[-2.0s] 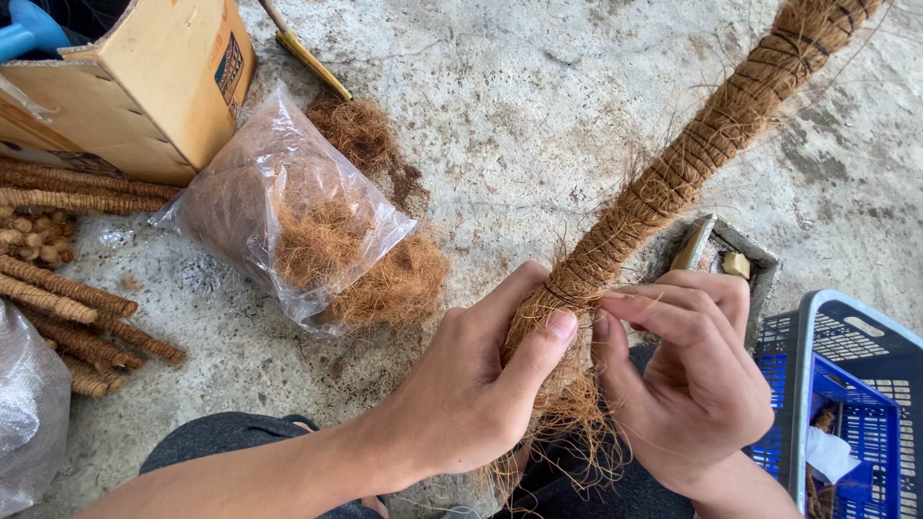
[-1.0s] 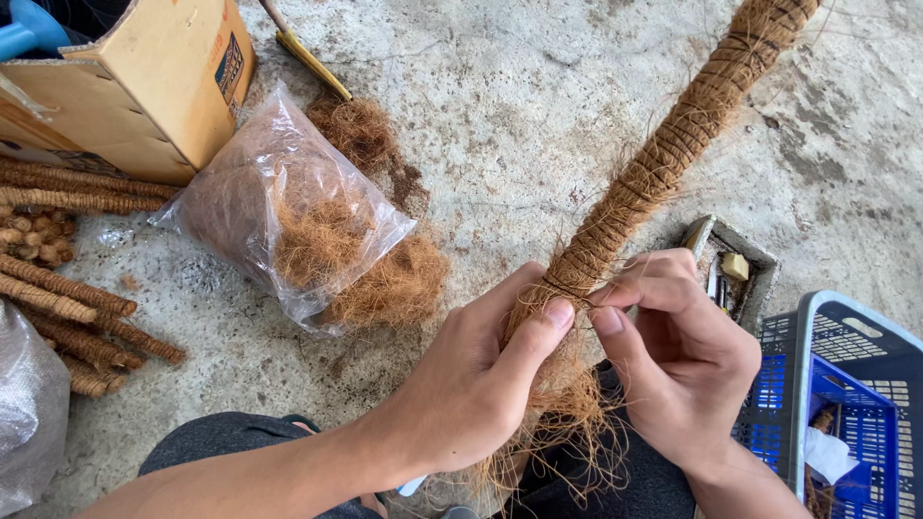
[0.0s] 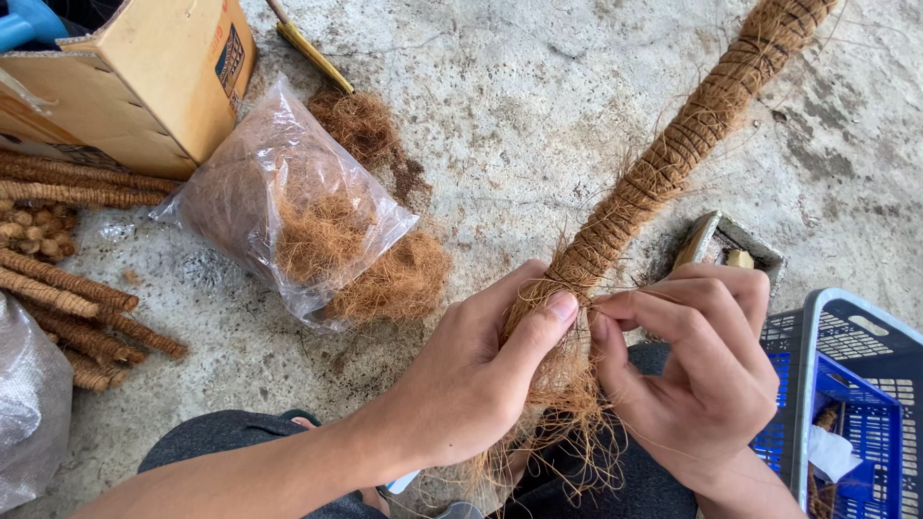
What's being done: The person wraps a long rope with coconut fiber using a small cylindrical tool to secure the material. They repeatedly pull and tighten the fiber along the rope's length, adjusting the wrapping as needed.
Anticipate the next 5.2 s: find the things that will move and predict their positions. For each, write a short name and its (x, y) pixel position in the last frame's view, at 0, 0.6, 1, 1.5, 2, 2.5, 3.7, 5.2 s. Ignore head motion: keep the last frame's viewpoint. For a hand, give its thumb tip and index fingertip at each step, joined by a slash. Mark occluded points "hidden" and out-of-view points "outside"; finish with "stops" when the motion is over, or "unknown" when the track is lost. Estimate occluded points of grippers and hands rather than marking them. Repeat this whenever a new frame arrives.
coconut fiber wrapped pole: (616, 221) (610, 220) (613, 220) (614, 221) (613, 221) (608, 222) (630, 223) (635, 228)
left hand: (563, 304)/(562, 290) (563, 295)/(590, 308) (564, 299)/(552, 277) (562, 305)/(551, 283) (561, 309)/(567, 302) (562, 307)/(576, 309) (574, 333)/(575, 304) (574, 343)/(562, 282)
right hand: (600, 309)/(619, 302) (621, 307)/(626, 285) (607, 307)/(636, 283) (587, 305)/(614, 285) (593, 307)/(600, 291) (604, 310)/(581, 300) (613, 317)/(598, 297) (588, 337)/(618, 322)

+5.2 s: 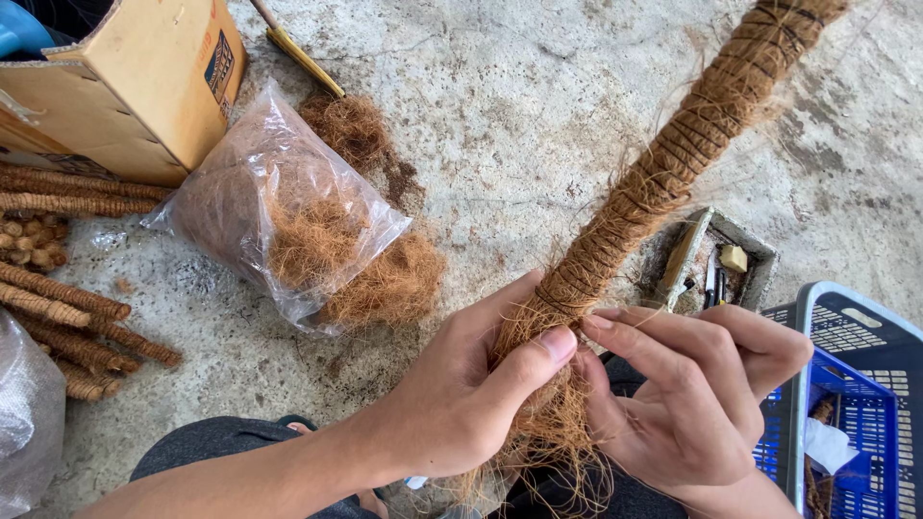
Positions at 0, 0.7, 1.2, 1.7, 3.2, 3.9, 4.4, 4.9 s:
coconut fiber wrapped pole: (623, 226) (600, 220) (597, 211) (597, 212) (592, 210) stops
left hand: (564, 342)/(553, 281) (554, 330)/(577, 301) (554, 323)/(578, 311) (553, 329)/(553, 294) (543, 322)/(521, 276) (543, 309)/(514, 261) (545, 314)/(545, 283) (542, 315)/(536, 275)
right hand: (579, 336)/(607, 321) (581, 329)/(601, 308) (605, 327)/(607, 317) (607, 337)/(614, 331) (561, 318)/(573, 293) (582, 300)/(593, 282) (574, 315)/(599, 301) (564, 309)/(584, 298)

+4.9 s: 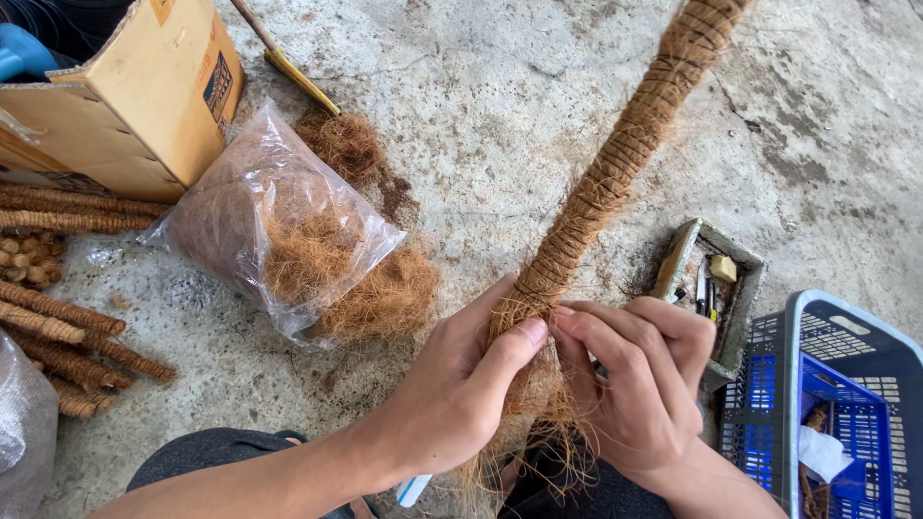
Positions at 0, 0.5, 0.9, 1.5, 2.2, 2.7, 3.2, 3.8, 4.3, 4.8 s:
coconut fiber wrapped pole: (578, 225) (596, 229) (586, 230) (611, 231) (599, 229) (604, 230) (588, 237) (604, 234) (606, 236) (602, 229)
left hand: (536, 327)/(531, 288) (547, 331)/(558, 325) (545, 333)/(536, 306) (556, 338)/(574, 337) (550, 339)/(543, 312) (559, 348)/(576, 325) (553, 342)/(529, 301) (562, 349)/(563, 318) (562, 353)/(574, 340) (552, 362)/(574, 339)
right hand: (558, 321)/(576, 310) (573, 328)/(567, 321) (574, 331)/(558, 320) (576, 340)/(581, 328) (591, 320)/(571, 312) (587, 328)/(578, 317) (598, 346)/(610, 334) (579, 336)/(601, 327) (616, 340)/(635, 332) (616, 346)/(609, 341)

